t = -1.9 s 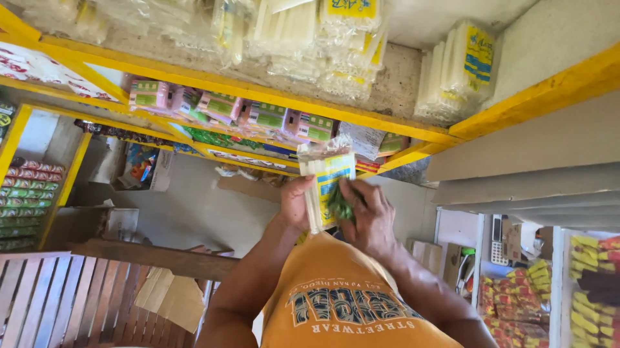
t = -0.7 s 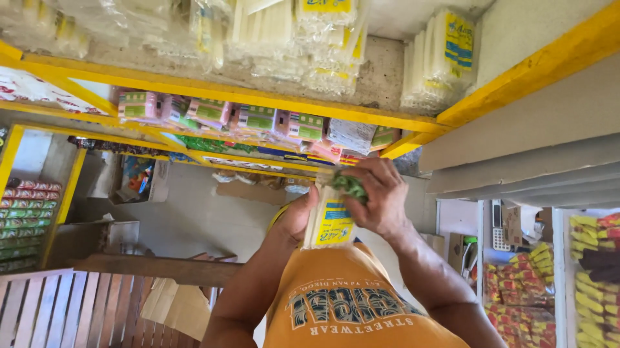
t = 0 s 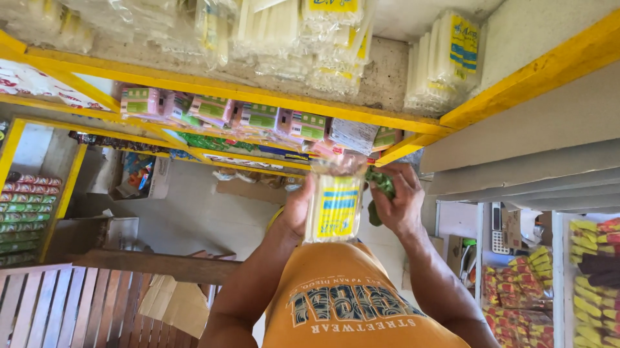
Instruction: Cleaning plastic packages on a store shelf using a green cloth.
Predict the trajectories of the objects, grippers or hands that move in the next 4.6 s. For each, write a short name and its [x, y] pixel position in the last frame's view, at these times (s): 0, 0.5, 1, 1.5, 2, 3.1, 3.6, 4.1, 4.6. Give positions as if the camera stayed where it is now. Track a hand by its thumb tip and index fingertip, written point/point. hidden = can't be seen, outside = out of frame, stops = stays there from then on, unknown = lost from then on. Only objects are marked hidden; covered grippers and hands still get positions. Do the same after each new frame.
green cloth: [380, 188] [373, 197] [365, 218] [372, 221] [373, 219] [338, 193] [332, 204] [339, 190] [372, 232]
pack of white candles with yellow label: [336, 203] [331, 195] [329, 188] [328, 180] [335, 181] [338, 175] [334, 171] [329, 169] [341, 185]
left hand: [309, 176]/[346, 176] [312, 184]/[328, 170] [317, 173]/[324, 168] [312, 165]/[314, 163] [315, 166]/[317, 159] [306, 169]/[341, 172] [289, 162]/[332, 163] [292, 159]/[332, 157] [331, 190]/[338, 159]
right hand: [372, 183]/[374, 172] [359, 192]/[364, 181] [360, 204]/[359, 189] [359, 212]/[361, 198] [362, 204]/[363, 187] [330, 196]/[335, 178] [323, 201]/[327, 188] [332, 190]/[338, 179] [374, 189]/[354, 188]

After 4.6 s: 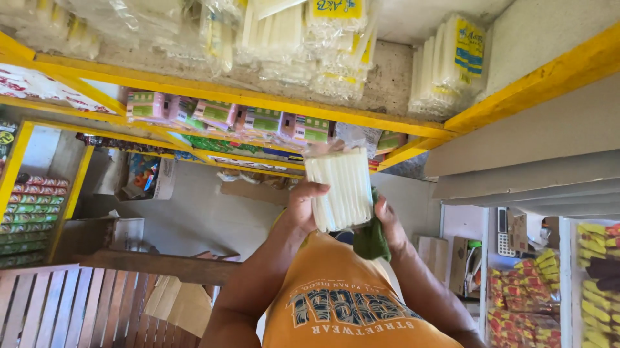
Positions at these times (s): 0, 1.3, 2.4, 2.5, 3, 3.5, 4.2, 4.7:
green cloth: [371, 235] [377, 202] [386, 214] [387, 218] [382, 220] [351, 194] [367, 183] [380, 191]
pack of white candles with yellow label: [340, 189] [337, 167] [362, 172] [364, 175] [348, 188] [357, 170] [345, 181] [343, 193]
left hand: [330, 193]/[337, 162] [338, 181]/[335, 171] [357, 202]/[349, 187] [355, 205]/[349, 189] [351, 194]/[348, 182] [349, 204]/[358, 193] [349, 201]/[351, 186] [344, 198]/[344, 177]
right hand: [373, 192]/[354, 191] [370, 186]/[371, 173] [373, 197]/[379, 179] [374, 201]/[378, 181] [363, 209]/[366, 191] [353, 198]/[355, 177] [365, 182]/[366, 167] [363, 179]/[367, 155]

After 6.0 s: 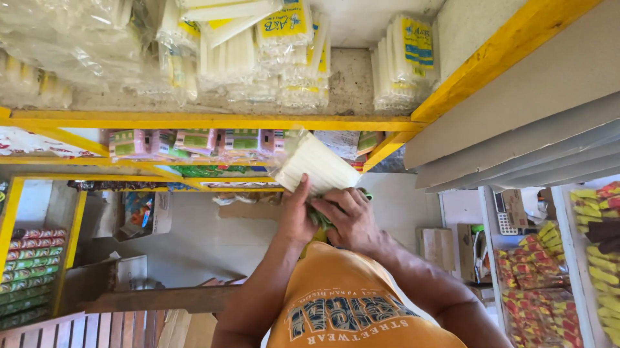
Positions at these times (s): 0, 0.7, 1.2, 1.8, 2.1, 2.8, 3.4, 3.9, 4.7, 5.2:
green cloth: [325, 213] [340, 211] [334, 168] [317, 211] [330, 160] [340, 176] [352, 188] [353, 196] [347, 226] [350, 245]
pack of white candles with yellow label: [315, 166] [317, 193] [318, 198] [315, 184] [322, 203] [318, 205] [322, 209] [322, 207] [317, 187] [325, 190]
left hand: [306, 179]/[307, 171] [303, 164]/[304, 158] [283, 186]/[329, 180] [273, 178]/[322, 178] [286, 181]/[335, 182] [289, 190]/[335, 187] [305, 191]/[337, 195] [305, 185]/[337, 191] [288, 171]/[311, 158] [298, 179]/[314, 174]
right hand: [331, 213]/[318, 193] [331, 196]/[331, 184] [324, 176]/[324, 157] [314, 216]/[309, 195] [327, 170]/[323, 149] [335, 180]/[335, 162] [346, 190]/[344, 176] [350, 191]/[350, 177] [344, 212]/[343, 199] [335, 218]/[331, 206]

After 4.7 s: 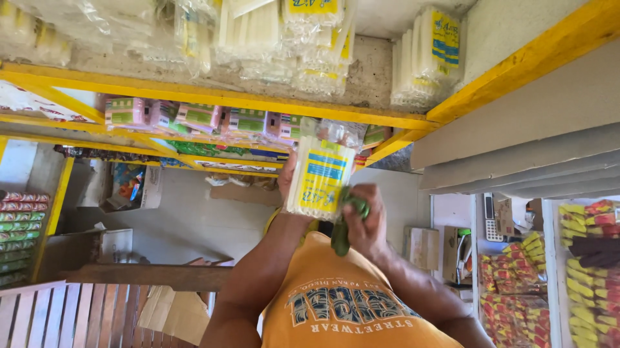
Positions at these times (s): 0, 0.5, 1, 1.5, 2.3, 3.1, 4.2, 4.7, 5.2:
green cloth: [349, 217] [350, 237] [393, 202] [384, 211] [416, 205] [412, 218] [379, 209] [384, 212] [377, 206]
pack of white candles with yellow label: [322, 176] [328, 179] [348, 198] [359, 160] [429, 18] [446, 28] [435, 34] stops
left hand: [293, 157]/[317, 146] [301, 166]/[317, 162] [331, 195]/[329, 181] [343, 188]/[348, 172] [436, 29]/[437, 25] [456, 29]/outside outside unknown
right hand: [347, 204]/[347, 190] [337, 209]/[333, 196] [382, 179]/[374, 175] [384, 171]/[379, 162] [435, 171]/[411, 169] [425, 184]/[404, 183] [388, 189]/[369, 184] [392, 192]/[374, 188] [384, 187]/[366, 184]

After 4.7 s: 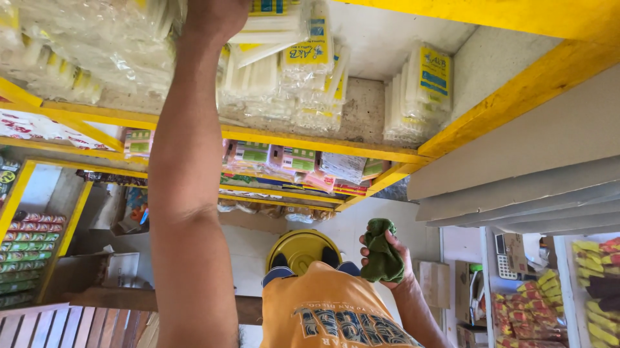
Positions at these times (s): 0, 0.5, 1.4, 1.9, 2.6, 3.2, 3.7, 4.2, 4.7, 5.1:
green cloth: [381, 252] [374, 246] [270, 244] [265, 225] [271, 202] [308, 213] [310, 224] [292, 226] [326, 224] [304, 230]
pack of white candles with yellow label: [244, 25] [202, 22] [281, 219] [288, 249] [299, 233] [298, 227] [302, 231] [300, 250] [294, 227] [286, 246]
right hand: [389, 233]/[371, 227] [380, 227]/[363, 223] [270, 267]/[269, 229] [270, 242]/[269, 215] [266, 204]/[273, 192] [307, 219]/[310, 206] [306, 228]/[307, 213] [290, 232]/[291, 219] [325, 223]/[327, 218] [297, 237]/[302, 216]

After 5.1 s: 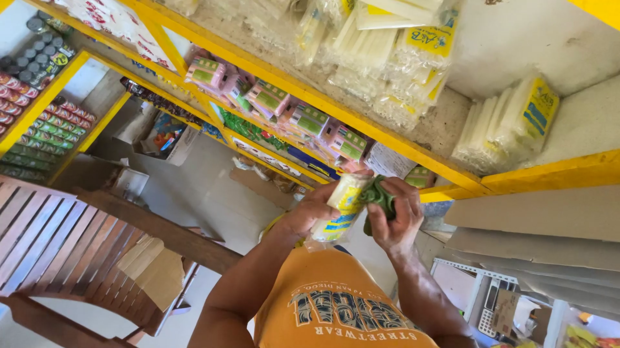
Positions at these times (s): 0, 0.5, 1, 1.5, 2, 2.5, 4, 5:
green cloth: [378, 199] [378, 201] [365, 214] [345, 220] [365, 226] [337, 228] [395, 224] [405, 216]
pack of white candles with yellow label: [341, 210] [342, 214] [337, 191] [344, 169] [344, 169] [350, 171] [365, 193] [368, 215]
left hand: [332, 218]/[356, 191] [334, 220]/[355, 201] [319, 191]/[334, 175] [328, 173]/[333, 150] [324, 171]/[329, 150] [333, 170]/[338, 150] [361, 201]/[365, 188] [371, 218]/[367, 216]
right hand: [370, 203]/[379, 186] [370, 206]/[379, 197] [359, 219]/[367, 215] [338, 228]/[347, 214] [355, 226]/[368, 226] [332, 234]/[339, 221] [386, 212]/[397, 202] [393, 204]/[400, 202]

